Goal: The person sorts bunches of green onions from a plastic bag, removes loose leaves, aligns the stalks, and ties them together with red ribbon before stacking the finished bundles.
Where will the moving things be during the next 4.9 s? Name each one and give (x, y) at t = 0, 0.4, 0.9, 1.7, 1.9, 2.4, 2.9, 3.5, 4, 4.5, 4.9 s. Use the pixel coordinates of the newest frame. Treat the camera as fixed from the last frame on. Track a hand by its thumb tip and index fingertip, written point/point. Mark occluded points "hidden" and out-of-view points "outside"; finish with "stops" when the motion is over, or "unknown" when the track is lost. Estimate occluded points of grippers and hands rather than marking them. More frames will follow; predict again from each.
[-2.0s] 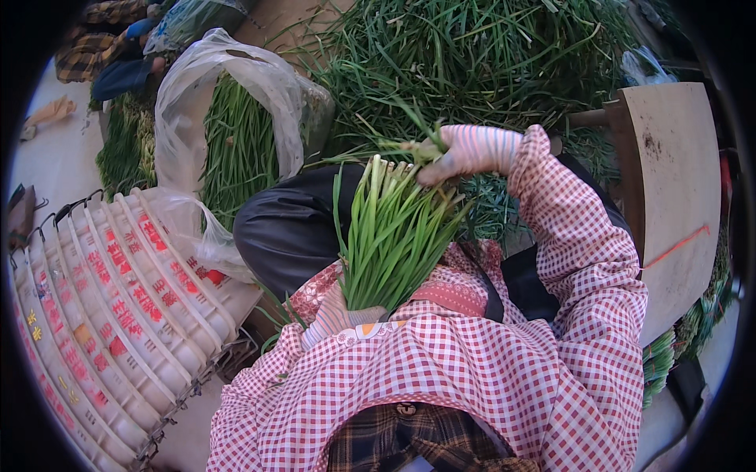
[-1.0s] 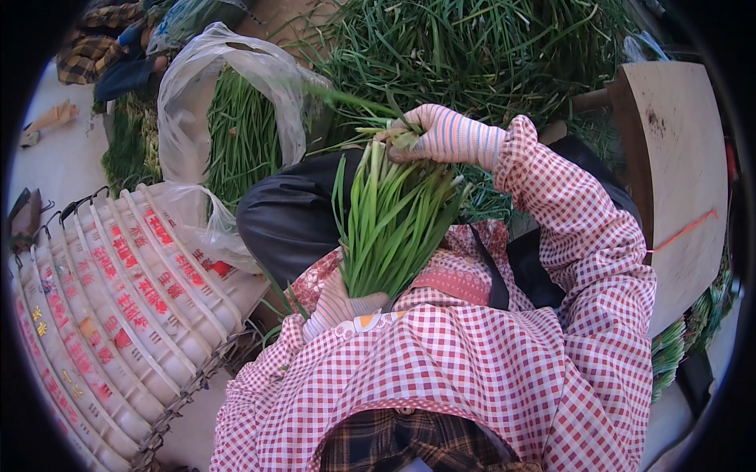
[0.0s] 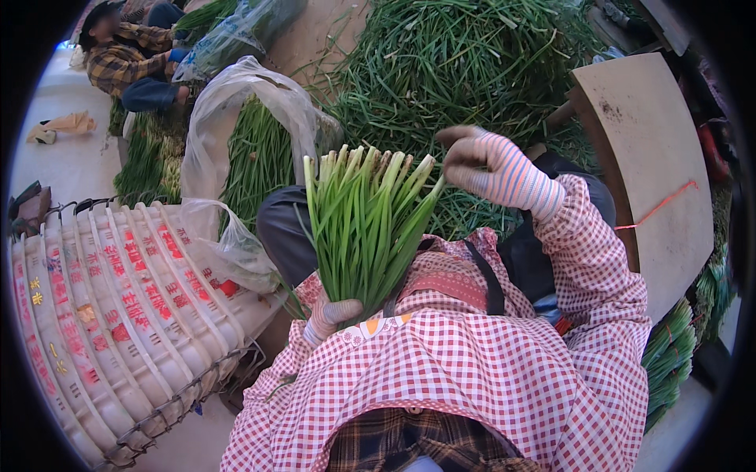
bunch of green onions: (366, 230) (382, 237) (380, 241) (386, 222) (403, 229) (391, 262) (399, 254) (410, 248) (408, 241) (391, 228) (382, 223)
left hand: (359, 306)/(371, 267) (374, 320)/(368, 279) (375, 317)/(370, 277) (379, 313)/(368, 268) (381, 315)/(382, 266) (374, 317)/(396, 235) (374, 244)/(396, 203) (408, 262)/(398, 220) (408, 258)/(389, 220) (375, 246)/(376, 215) (364, 258)/(362, 211)
right hand: (454, 178)/(445, 164) (413, 187)/(387, 149) (486, 70)/(489, 65) (442, 200)/(379, 128) (478, 253)/(384, 102) (416, 196)/(395, 156) (450, 224)/(429, 129) (418, 222)/(420, 183) (406, 217)/(401, 202) (476, 49)/(473, 47) (472, 184)/(417, 152)

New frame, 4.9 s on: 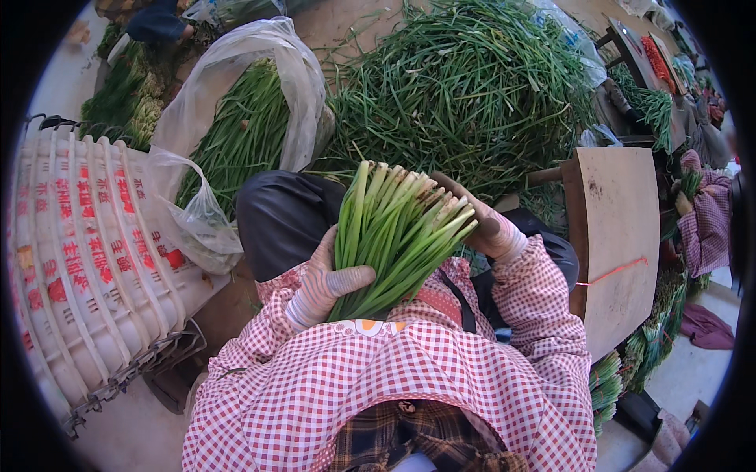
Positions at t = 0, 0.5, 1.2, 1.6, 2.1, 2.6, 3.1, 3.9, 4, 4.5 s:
bunch of green onions: (392, 238) (435, 281) (438, 288) (528, 195) (502, 112) (429, 158) (400, 76) (429, 132) (431, 127) (356, 70)
left hand: (373, 270)/(367, 220) (423, 311)/(445, 252) (422, 199)/(428, 210) (337, 184)/(339, 178) (501, 255)/(535, 250) (413, 193)/(474, 188) (417, 124)/(453, 86) (448, 125)/(461, 109) (448, 120)/(459, 105) (406, 56)/(394, 47)
right hand: (493, 228)/(431, 178) (459, 270)/(417, 191) (493, 248)/(489, 222) (667, 171)/(653, 152) (566, 87)/(572, 68) (392, 302)/(381, 289) (479, 282)/(488, 246) (453, 254)/(451, 193) (459, 252)/(454, 187) (451, 183)/(475, 173)

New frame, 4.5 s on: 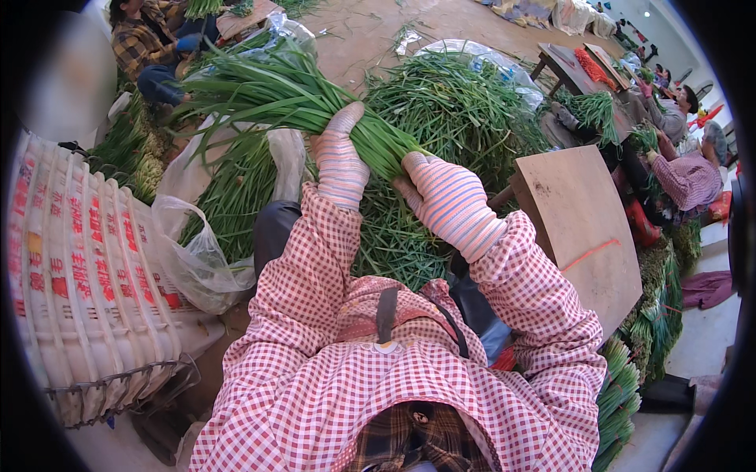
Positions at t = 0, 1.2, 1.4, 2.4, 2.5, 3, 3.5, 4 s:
bunch of green onions: (325, 116) (301, 117) (464, 112) (527, 136) (519, 131) (490, 109) (503, 154) (510, 149)
left hand: (356, 104)/(349, 100) (304, 107)/(315, 84) (493, 146)/(487, 117) (535, 119)/(533, 101) (526, 108)/(525, 93) (506, 93)/(502, 92) (519, 150)/(515, 151) (511, 175)/(502, 168)
right hand: (397, 183)/(414, 174) (432, 239)/(441, 184) (481, 157)/(497, 93) (591, 136)/(594, 112) (596, 163)/(585, 155) (517, 205)/(529, 146) (515, 248)/(510, 212) (501, 213)/(496, 184)

